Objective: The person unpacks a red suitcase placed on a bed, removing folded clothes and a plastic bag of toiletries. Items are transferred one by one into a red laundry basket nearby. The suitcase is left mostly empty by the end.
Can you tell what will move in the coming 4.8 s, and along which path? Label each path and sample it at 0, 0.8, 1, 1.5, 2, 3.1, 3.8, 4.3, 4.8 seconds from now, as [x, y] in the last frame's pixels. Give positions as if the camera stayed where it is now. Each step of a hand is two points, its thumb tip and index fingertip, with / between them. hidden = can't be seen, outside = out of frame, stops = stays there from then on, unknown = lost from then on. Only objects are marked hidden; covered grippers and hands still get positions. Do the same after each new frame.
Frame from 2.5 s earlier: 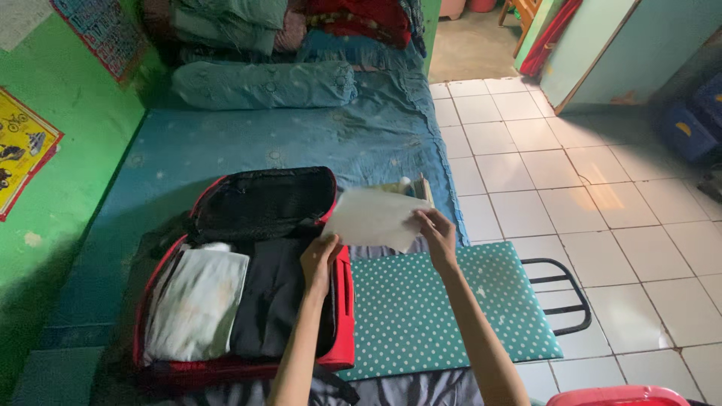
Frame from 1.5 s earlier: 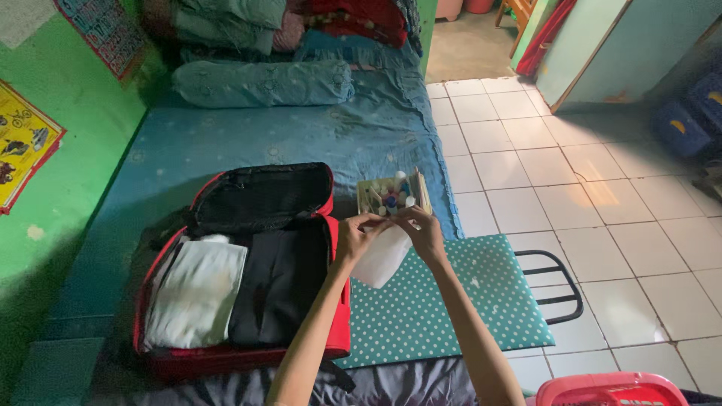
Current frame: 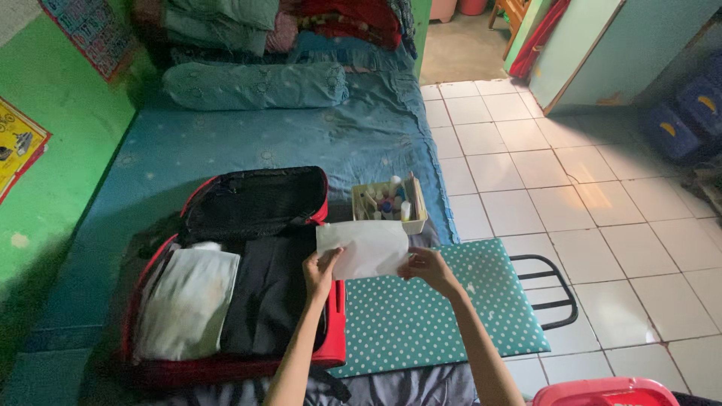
translucent plastic pouch: [363, 248] [435, 215] [460, 168] [440, 177] [412, 176] stops
flat folded white garment: [187, 304] [187, 304] [187, 304] [187, 304] [187, 304] [222, 283] [223, 280] [285, 224] [398, 269]
left hand: [339, 251]/[338, 246] [427, 196]/[426, 186] [433, 148]/[433, 142] [447, 166]/[431, 181] [395, 187]/[390, 192] [190, 270]/[171, 269] [189, 253]/[202, 256] [250, 221]/[262, 223] [383, 261]/[366, 265]
right hand: [404, 268]/[402, 257] [461, 221]/[456, 219] [476, 188]/[475, 185] [441, 199]/[443, 200] [431, 211]/[444, 193] [229, 282]/[238, 253] [226, 271]/[241, 272] [309, 226]/[311, 230] [415, 264]/[420, 275]

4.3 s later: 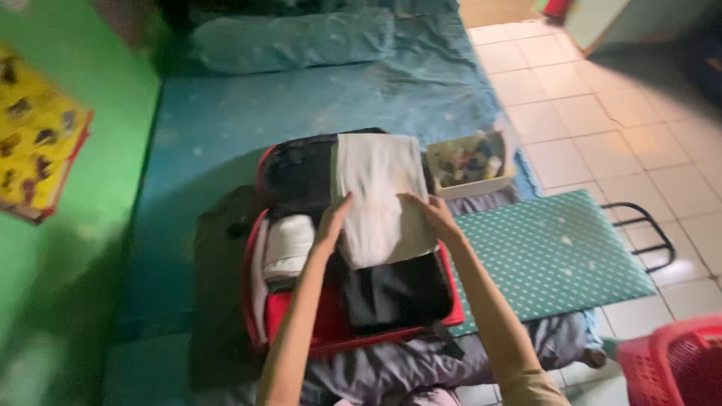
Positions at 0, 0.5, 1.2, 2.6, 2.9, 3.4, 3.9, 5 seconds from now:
flat folded white garment: [384, 198] [498, 230] [482, 244] [482, 244] [482, 244] [482, 244] hidden hidden
folded black trousers: [393, 291] [393, 291] [393, 291] [374, 236] [377, 244] [469, 219] [492, 235] [479, 237]
folded brown trousers: hidden hidden hidden hidden hidden [346, 245] [346, 245] [357, 228]
left hand: [349, 199]/[352, 201] [479, 225]/[453, 231] [421, 197]/[413, 193] [335, 248]/[337, 229] [339, 260]/[343, 249] [433, 243]/[417, 235] [454, 256]/[430, 245] [325, 246]/[295, 255]
right hand: [410, 197]/[405, 201] [511, 225]/[513, 235] [469, 180]/[468, 173] [414, 228]/[402, 236] [413, 248]/[407, 246] [498, 236]/[495, 226] [506, 254]/[502, 240] [367, 245]/[367, 225]

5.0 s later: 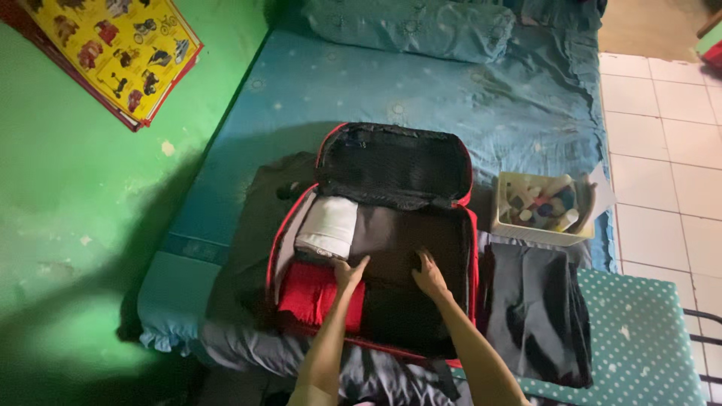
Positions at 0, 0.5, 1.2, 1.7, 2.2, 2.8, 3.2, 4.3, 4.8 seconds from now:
folded brown trousers: [404, 242] [395, 247] [390, 252] [519, 257] [530, 309] [534, 317] [533, 318] outside outside
left hand: [367, 249]/[336, 246] [382, 237]/[378, 243] [345, 225]/[371, 230] [490, 261]/[463, 254] [512, 293]/[486, 277] [512, 302]/[489, 280] [513, 300]/[480, 282] [684, 385]/[656, 375] outside
right hand: [409, 263]/[415, 243] [410, 271]/[389, 270] [434, 260]/[429, 260] [568, 277]/[563, 269] [567, 309]/[570, 299] [569, 313]/[579, 322] [577, 318]/[569, 330] outside outside

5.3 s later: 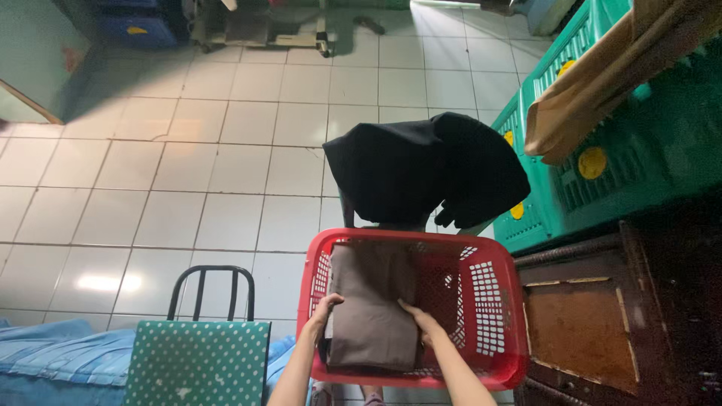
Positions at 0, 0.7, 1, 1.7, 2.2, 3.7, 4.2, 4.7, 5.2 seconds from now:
folded brown trousers: [373, 304] [365, 309] [327, 332] stops
left hand: [344, 293]/[350, 297] [334, 306]/[316, 287] [261, 359]/[238, 346] outside outside outside outside outside outside
right hand: [398, 299]/[393, 311] [384, 292]/[393, 293] [365, 266]/[384, 253] outside outside outside outside outside outside

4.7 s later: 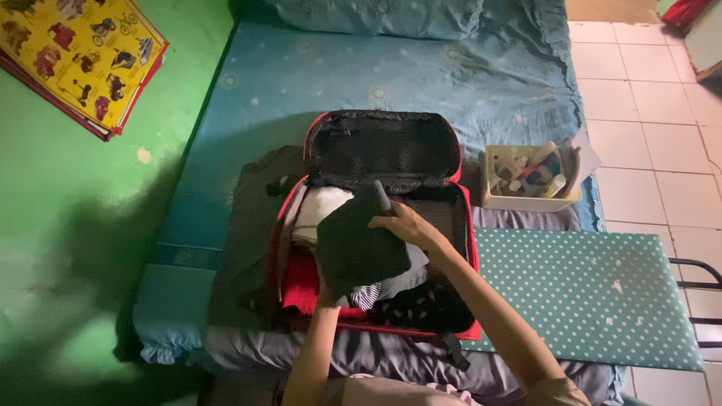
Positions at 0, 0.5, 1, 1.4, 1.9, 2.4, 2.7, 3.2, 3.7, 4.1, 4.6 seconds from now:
folded dark grey garment: [364, 241] [387, 235] [414, 243] [562, 223] [533, 287] [525, 269] [519, 261] [507, 271] stops
folded striped garment: [438, 220] [438, 220] [438, 220] [438, 220] [438, 220] [438, 220] [438, 220] [424, 230] [415, 228] [472, 204] [531, 265]
left hand: [337, 248]/[357, 239] [342, 247]/[358, 242] [380, 242]/[391, 234] [486, 219]/[499, 220] [513, 312]/[477, 286] [493, 283]/[461, 272] [493, 298]/[487, 290] [406, 250]/[389, 237] [410, 223]/[406, 225] [453, 210]/[453, 204] [507, 263]/[481, 239]
right hand: [374, 223]/[380, 214] [420, 207]/[421, 193] [472, 265]/[415, 277] [572, 227]/[549, 222] [537, 288]/[533, 286] [528, 262]/[539, 251] [487, 292]/[489, 265] [481, 282]/[482, 256] [466, 211]/[467, 205] [490, 190]/[467, 190] [539, 263]/[523, 262]

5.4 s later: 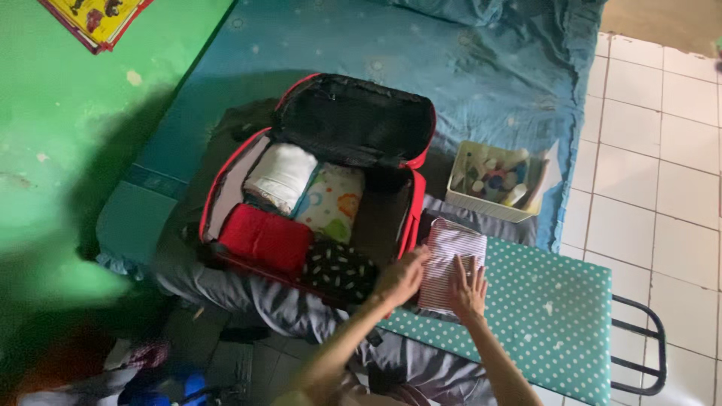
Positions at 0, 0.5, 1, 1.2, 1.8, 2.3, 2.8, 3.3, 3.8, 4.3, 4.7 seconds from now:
black garment with white pattern: [340, 271] [359, 283] [351, 257] [344, 230] [384, 249] [453, 260] [451, 271] [446, 267] [488, 251] [467, 281] [469, 266]
left hand: [416, 268]/[420, 254] [350, 266]/[353, 254] [342, 257]/[349, 237] [338, 221]/[347, 207] [375, 251]/[384, 238] [428, 253]/[436, 242] [433, 260]/[450, 257] [433, 265]/[444, 262] [457, 229]/[454, 219] [455, 290]/[442, 261] [454, 289]/[433, 261]
right hand: [450, 276]/[458, 253] [448, 256]/[473, 237] [429, 252]/[440, 237] [403, 244]/[400, 230] [401, 262]/[421, 250] [466, 262]/[470, 249] [436, 321]/[444, 285] [434, 311]/[444, 271] [501, 261]/[490, 256] [481, 283]/[478, 276] [459, 287]/[476, 261]

